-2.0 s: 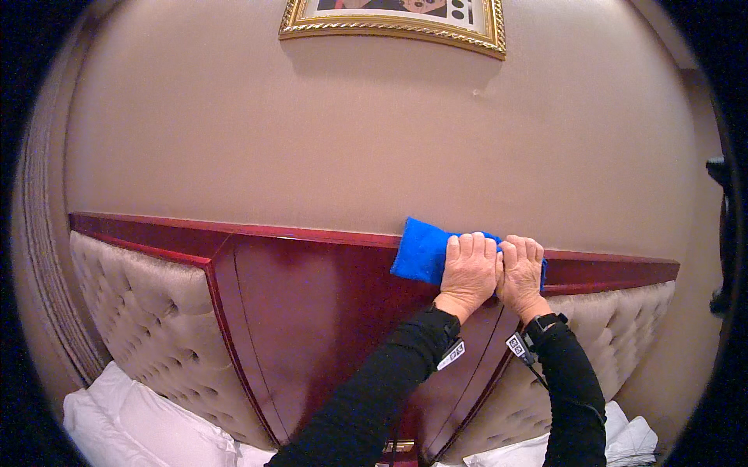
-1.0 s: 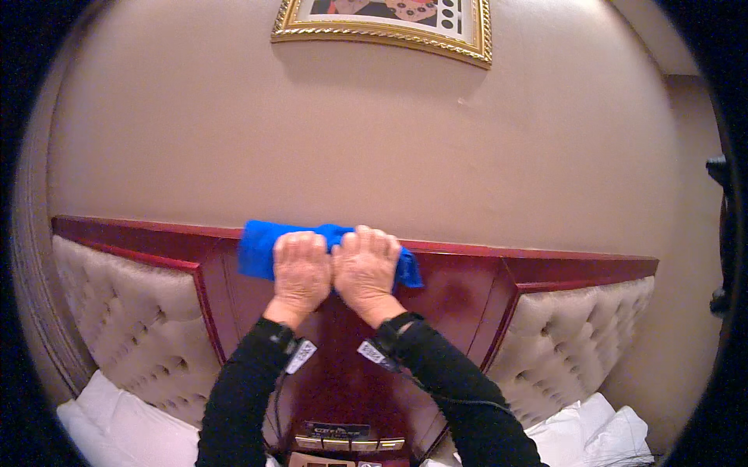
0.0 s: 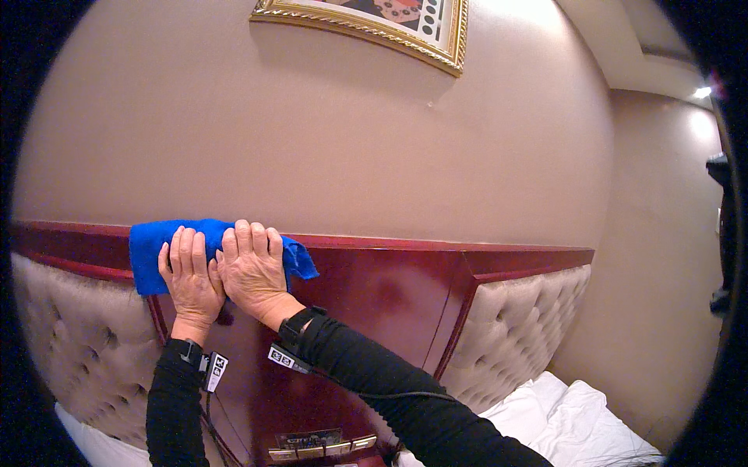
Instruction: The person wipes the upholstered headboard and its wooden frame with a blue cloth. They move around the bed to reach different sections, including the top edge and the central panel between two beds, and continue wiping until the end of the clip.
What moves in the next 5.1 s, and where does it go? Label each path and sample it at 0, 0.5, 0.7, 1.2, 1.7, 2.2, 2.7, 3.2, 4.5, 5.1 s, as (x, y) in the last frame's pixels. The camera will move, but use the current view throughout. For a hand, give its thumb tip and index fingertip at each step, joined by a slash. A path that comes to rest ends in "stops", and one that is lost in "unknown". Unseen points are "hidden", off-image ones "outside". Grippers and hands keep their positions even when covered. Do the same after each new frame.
blue cloth: (212, 248) (211, 244) (204, 243) (200, 264) (251, 189) (273, 256) (230, 292) (194, 189) (163, 239) (104, 249)
left hand: (212, 259)/(197, 232) (214, 261)/(196, 230) (217, 265)/(195, 234) (221, 300)/(201, 271) (260, 218)/(250, 192) (284, 285)/(272, 267) (243, 302)/(232, 289) (191, 207)/(186, 192) (166, 271)/(159, 270) (112, 271)/(98, 259)
right hand: (220, 256)/(230, 230) (220, 258)/(228, 220) (217, 259)/(222, 217) (216, 282)/(200, 259) (267, 211)/(261, 186) (289, 272)/(273, 257) (250, 297)/(233, 283) (199, 210)/(191, 179) (155, 261)/(150, 241) (116, 263)/(98, 250)

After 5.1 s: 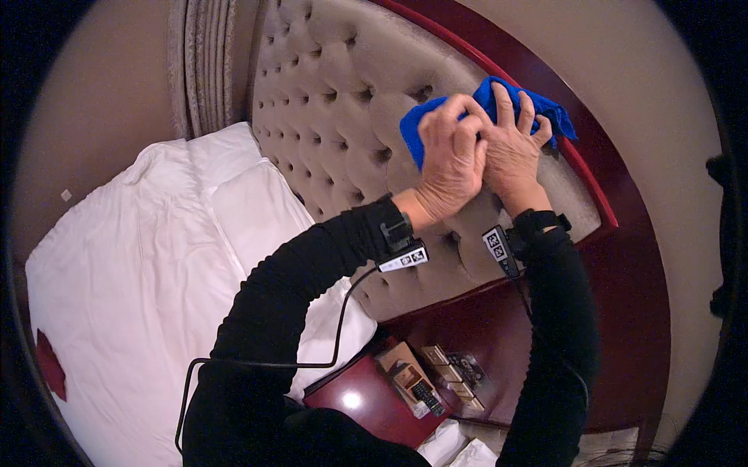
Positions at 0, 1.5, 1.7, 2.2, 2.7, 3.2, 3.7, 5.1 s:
blue cloth: (486, 112) (498, 155) (502, 171) (492, 236) (572, 162) (488, 213) (463, 201) (449, 182)
left hand: (482, 144)/(483, 122) (465, 189)/(464, 172) (470, 210)/(472, 191) (459, 263)/(464, 247) (531, 171)/(541, 148) (450, 230)/(451, 207) (437, 225)/(429, 202) (411, 186)/(404, 172)
right hand: (479, 131)/(469, 100) (471, 177)/(474, 171) (479, 192)/(484, 189) (474, 254)/(473, 250) (539, 172)/(547, 153) (457, 229)/(457, 218) (433, 217)/(432, 207) (411, 191)/(409, 182)

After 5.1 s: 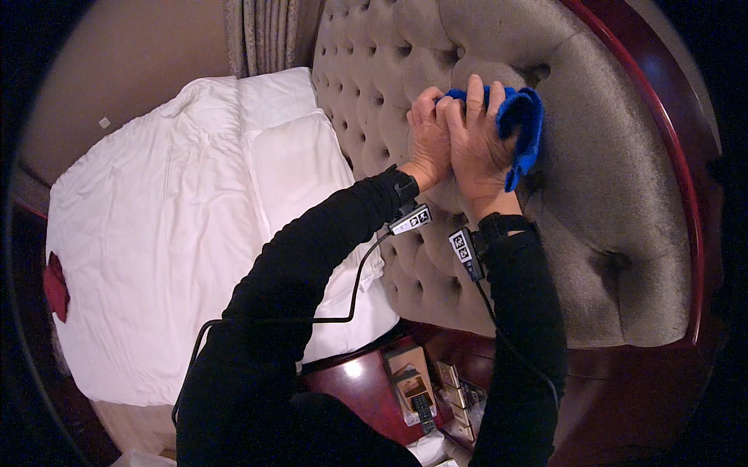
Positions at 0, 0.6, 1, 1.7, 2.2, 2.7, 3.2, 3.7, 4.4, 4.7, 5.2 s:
blue cloth: (512, 120) (448, 133) (438, 204) (448, 194) (519, 82) (558, 95) (516, 151) (514, 158) (507, 167) (531, 135) (469, 186)
left hand: (463, 124)/(453, 99) (434, 186)/(431, 155) (424, 232)/(423, 220) (451, 205)/(457, 214) (531, 89)/(519, 60) (550, 140)/(565, 103) (486, 140)/(510, 115) (500, 142)/(513, 122) (494, 145)/(507, 129) (511, 126)/(526, 103) (463, 172)/(472, 156)
right hand: (457, 118)/(454, 105) (433, 167)/(432, 162) (425, 230)/(422, 220) (436, 233)/(441, 216) (369, 397)/(375, 394) (431, 320)/(439, 315) (518, 235)/(556, 222) (583, 71)/(593, 52) (568, 67)/(574, 56) (571, 61)/(576, 57) (579, 57)/(586, 52)

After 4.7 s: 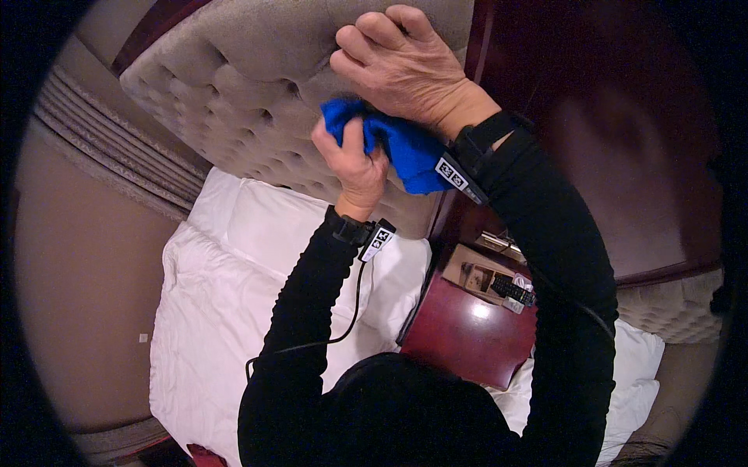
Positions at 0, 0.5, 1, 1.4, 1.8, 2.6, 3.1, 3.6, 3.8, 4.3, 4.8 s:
blue cloth: (392, 142) (389, 199) (396, 213) (386, 214) (349, 197) (339, 194) (403, 237) (369, 220) (382, 240) (452, 331) (573, 221)
left hand: (371, 149)/(363, 124) (377, 191)/(371, 176) (374, 197)/(366, 190) (367, 200)/(358, 196) (327, 181)/(320, 180) (318, 181)/(312, 178) (390, 217)/(385, 212) (359, 205)/(354, 201) (380, 230)/(377, 225) (450, 307)/(447, 307) (550, 229)/(561, 216)
right hand: (355, 73)/(356, 64) (356, 72)/(357, 58) (353, 73)/(356, 62) (355, 69)/(359, 63) (356, 65)/(363, 60) (356, 68)/(360, 60) (350, 72)/(348, 59) (333, 71)/(336, 70) (344, 106)/(346, 90) (454, 334)/(453, 320) (573, 242)/(576, 235)

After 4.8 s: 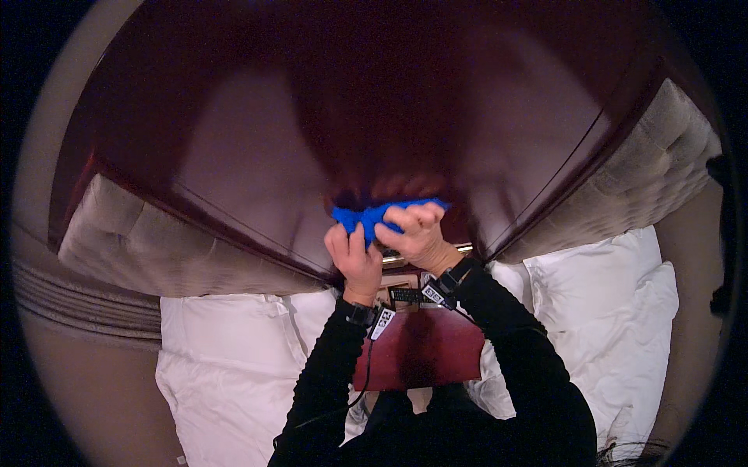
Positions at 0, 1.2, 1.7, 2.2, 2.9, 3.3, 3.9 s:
blue cloth: (379, 218) (551, 80) (515, 93) (336, 164) (317, 234) (503, 391) (463, 460)
left hand: (366, 238)/(360, 223) (529, 117)/(546, 100) (505, 126)/(507, 110) (326, 187)/(315, 177) (330, 279)/(308, 259) (368, 455)/(386, 450) (397, 429)/(403, 432)
right hand: (390, 237)/(380, 232) (572, 117)/(573, 105) (543, 127)/(540, 115) (357, 189)/(340, 181) (341, 236)/(335, 232) (514, 363)/(509, 368) (461, 463)/(440, 453)

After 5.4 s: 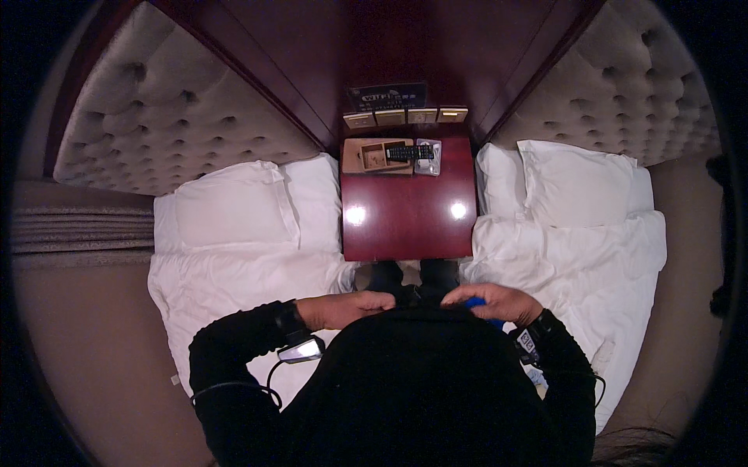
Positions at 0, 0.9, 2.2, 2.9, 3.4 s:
blue cloth: (482, 311) hidden hidden (525, 310) (497, 283)
left hand: (386, 320)/(389, 322) (320, 357)/(333, 368) (354, 390)/(358, 381) (329, 350)/(341, 340) (326, 294)/(326, 293)
right hand: (465, 317)/(445, 304) (494, 341)/(479, 328) (536, 363)/(531, 352) (518, 290)/(483, 284) (468, 256)/(460, 255)

